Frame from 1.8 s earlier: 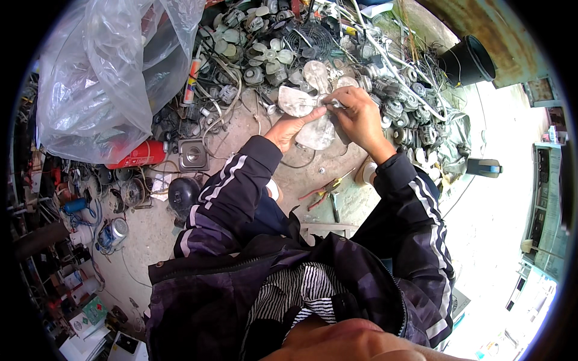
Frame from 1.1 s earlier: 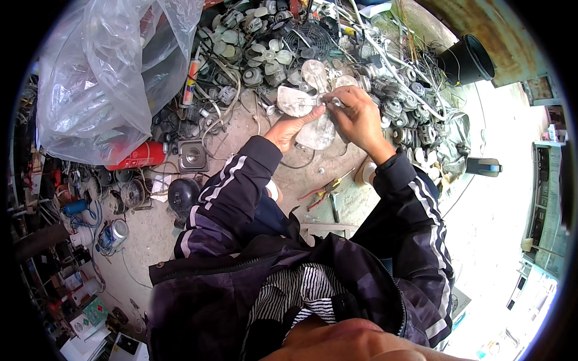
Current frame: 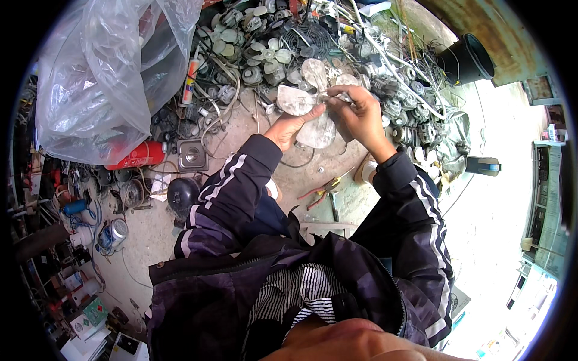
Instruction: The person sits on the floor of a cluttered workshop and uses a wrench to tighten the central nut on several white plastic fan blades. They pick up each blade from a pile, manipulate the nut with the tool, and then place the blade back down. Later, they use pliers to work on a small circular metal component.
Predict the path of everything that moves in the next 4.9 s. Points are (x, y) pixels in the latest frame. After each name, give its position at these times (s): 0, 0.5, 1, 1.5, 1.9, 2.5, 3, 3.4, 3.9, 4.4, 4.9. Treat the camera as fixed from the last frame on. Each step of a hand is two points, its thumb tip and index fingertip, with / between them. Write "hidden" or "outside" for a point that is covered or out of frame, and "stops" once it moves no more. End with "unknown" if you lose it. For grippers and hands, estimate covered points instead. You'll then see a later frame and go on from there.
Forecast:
white plastic fan blade: (318, 99) (314, 94) (324, 86) (465, 144) hidden hidden hidden hidden hidden hidden hidden
small silver wrench: (343, 97) (352, 93) hidden hidden hidden hidden hidden hidden (322, 165) stops
round grey metal fan motor: hidden hidden (313, 116) (311, 98) (306, 97) (306, 86) (300, 75) (276, 78) (303, 91) (315, 82) (297, 76)
red-handled pliers: (323, 190) (323, 190) (323, 190) (323, 190) (323, 190) (323, 190) (323, 190) (323, 190) (323, 190) (324, 195) (332, 138)
left hand: (322, 108)/(323, 104) (308, 98)/(314, 100) (307, 97)/(316, 97) (307, 96)/(312, 91) (302, 93)/(305, 92) (303, 83)/(307, 83) (298, 75)/(288, 70) (263, 63)/(271, 55) (293, 74)/(302, 69) (301, 77)/(310, 75) (288, 69)/(296, 72)
right hand: (335, 100)/(333, 90) (356, 92)/(357, 96) (366, 91)/(366, 97) (462, 160)/(460, 167) (430, 209)/(429, 213) (373, 23)/(376, 27) unknown

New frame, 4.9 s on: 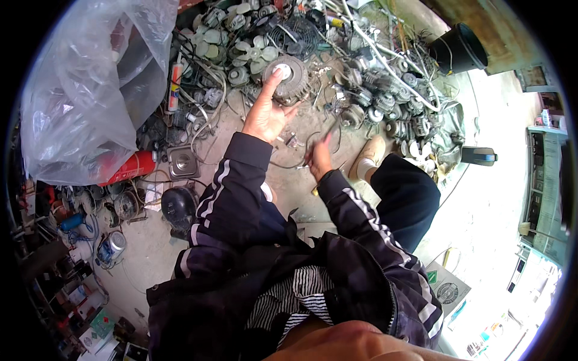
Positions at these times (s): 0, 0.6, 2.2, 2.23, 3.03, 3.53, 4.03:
round grey metal fan motor: (286, 79) (290, 79) (290, 85) (288, 84) (300, 85) (285, 77) (285, 80)
red-handled pliers: (326, 141) (346, 111) (348, 115) (348, 114) (321, 116) (366, 108) (345, 117)
left hand: (276, 73)/(284, 74) (274, 77)/(288, 78) (282, 84)/(287, 76) (281, 83)/(286, 76) (286, 78)/(303, 79) (278, 74)/(284, 72) (280, 85)/(279, 70)
right hand: (315, 142)/(315, 141) (339, 123)/(337, 126) (341, 125)/(334, 120) (341, 124)/(334, 118) (295, 137)/(314, 115) (340, 108)/(326, 106) (332, 128)/(324, 118)

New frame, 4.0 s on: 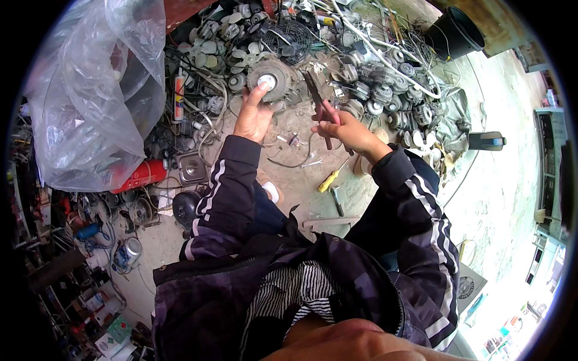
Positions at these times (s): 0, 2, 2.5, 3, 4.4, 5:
round grey metal fan motor: (270, 80) (282, 103) (282, 108) (250, 90) (266, 90) (349, 113)
red-handled pliers: (322, 106) (312, 127) (308, 137) (307, 127) (307, 129) (352, 153)
left hand: (264, 86)/(264, 72) (283, 105)/(268, 93) (284, 107)/(266, 96) (239, 84)/(250, 84) (254, 84)/(263, 88) (258, 79)/(254, 84)
right hand: (321, 121)/(314, 113) (303, 136)/(308, 136) (299, 141)/(299, 145) (301, 136)/(299, 137) (309, 141)/(309, 145) (341, 128)/(338, 135)

